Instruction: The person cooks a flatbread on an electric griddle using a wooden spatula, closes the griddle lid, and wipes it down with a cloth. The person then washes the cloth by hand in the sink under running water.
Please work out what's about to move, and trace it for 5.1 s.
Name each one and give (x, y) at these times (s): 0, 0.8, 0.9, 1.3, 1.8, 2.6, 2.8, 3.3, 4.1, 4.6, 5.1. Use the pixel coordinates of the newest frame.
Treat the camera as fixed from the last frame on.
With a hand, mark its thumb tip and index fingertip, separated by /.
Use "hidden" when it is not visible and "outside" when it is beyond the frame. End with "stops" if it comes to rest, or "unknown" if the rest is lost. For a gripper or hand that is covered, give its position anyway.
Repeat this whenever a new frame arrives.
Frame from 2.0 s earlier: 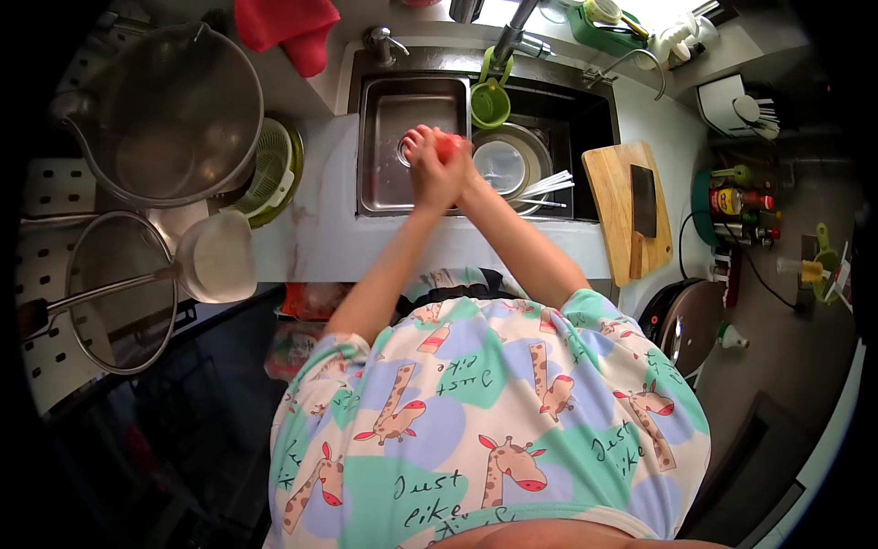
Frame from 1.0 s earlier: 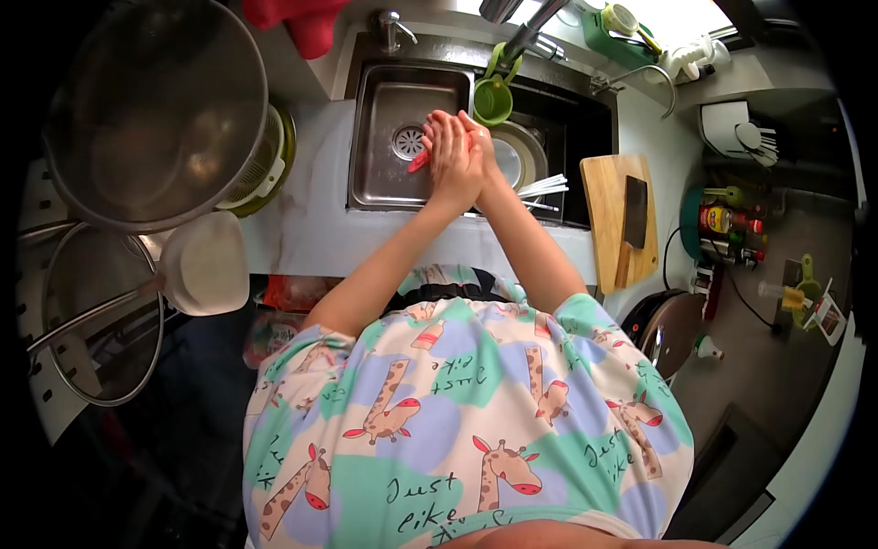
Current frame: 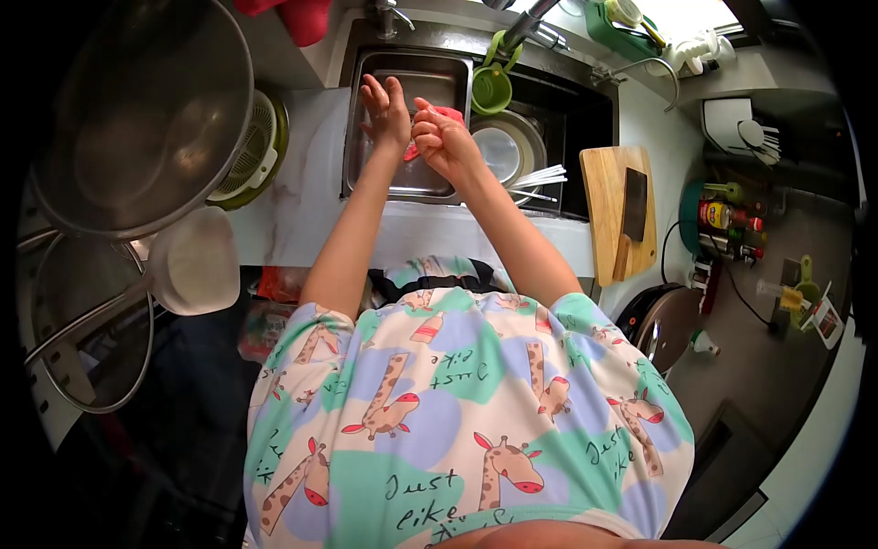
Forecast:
small red cloth: (438, 124) (420, 137) (421, 134) (430, 131) (442, 128) (446, 139) (442, 126) (439, 100) (438, 112) (440, 119) hidden
left hand: (393, 76)/(364, 80) (453, 117)/(446, 117) (479, 136)/(466, 132) (458, 110)/(453, 118) (448, 118)/(440, 113) (443, 113)/(435, 125) (431, 110)/(433, 108) (401, 74)/(414, 74) (418, 90)/(388, 79) (420, 81)/(400, 76) (451, 90)/(414, 72)
right hand: (433, 106)/(420, 102) (455, 103)/(407, 104) (451, 100)/(414, 109) (444, 112)/(434, 111) (460, 100)/(431, 98) (449, 111)/(441, 115) (470, 93)/(453, 89) (488, 84)/(497, 60) (430, 109)/(408, 104) (438, 98)/(421, 97) (455, 99)/(429, 97)

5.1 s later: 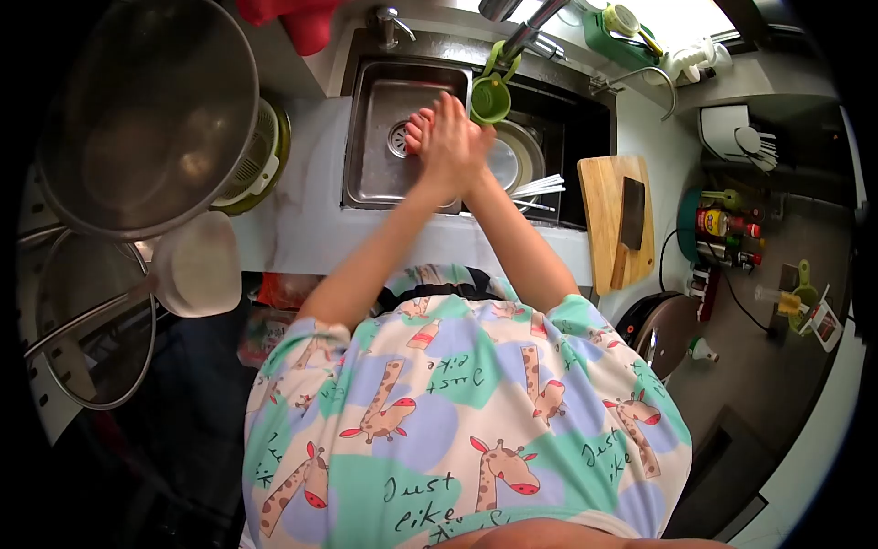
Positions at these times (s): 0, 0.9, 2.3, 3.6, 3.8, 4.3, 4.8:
small red cloth: hidden hidden (441, 138) (432, 142) (427, 143) (424, 146) (423, 130)
left hand: (450, 101)/(414, 82) (451, 98)/(408, 82) (465, 130)/(447, 98) (432, 116)/(430, 132) (424, 113)/(432, 122) (426, 122)/(430, 112) (563, 62)/(563, 55)
right hand: (454, 109)/(429, 107) (441, 116)/(416, 106) (467, 105)/(426, 113) (445, 115)/(422, 120) (410, 150)/(405, 157) (448, 114)/(442, 112) (569, 65)/(575, 61)

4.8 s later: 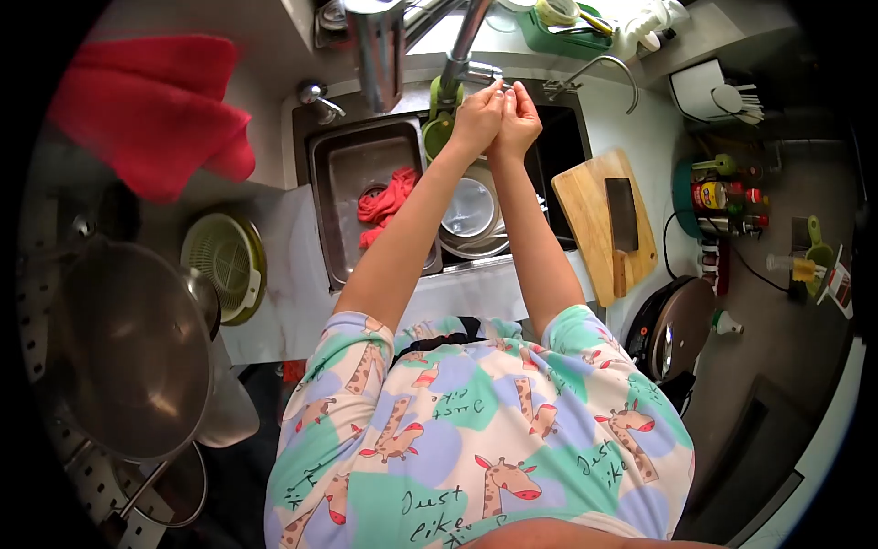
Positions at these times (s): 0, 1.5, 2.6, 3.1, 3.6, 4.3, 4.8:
small red cloth: (386, 206) (386, 206) (366, 167) (388, 144) (381, 141) (379, 145) (378, 147)
left hand: (499, 91)/(498, 80) (395, 166)/(388, 156) (358, 121)/(359, 106) (390, 138)/(378, 117) (378, 130)/(357, 126) (379, 121)/(346, 126) (338, 147)/(334, 148)
right hand: (508, 90)/(514, 81) (408, 149)/(388, 157) (370, 131)/(354, 128) (390, 136)/(372, 129) (384, 134)/(362, 135) (378, 138)/(353, 135) (383, 127)/(381, 139)

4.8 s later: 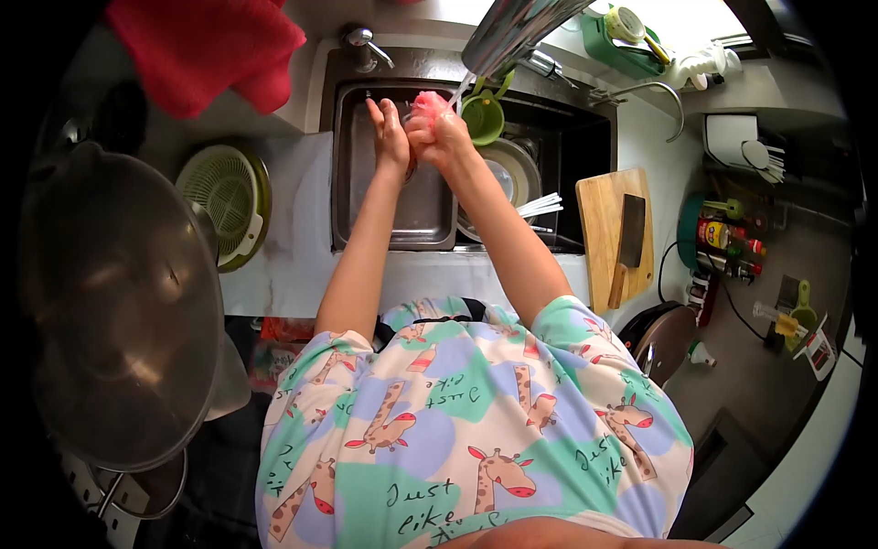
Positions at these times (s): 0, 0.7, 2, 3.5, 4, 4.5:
small red cloth: (428, 110) (436, 131) (430, 113) (403, 122) (421, 105) (426, 113)
left hand: (382, 99)/(371, 99) (463, 125)/(446, 125) (418, 106)/(412, 88) (399, 96)/(402, 61) (405, 84)/(387, 74) (451, 102)/(429, 88)
right hand: (432, 90)/(429, 102) (433, 100)/(388, 112) (470, 83)/(419, 87) (459, 99)/(434, 103) (426, 92)/(404, 95) (460, 83)/(440, 80)

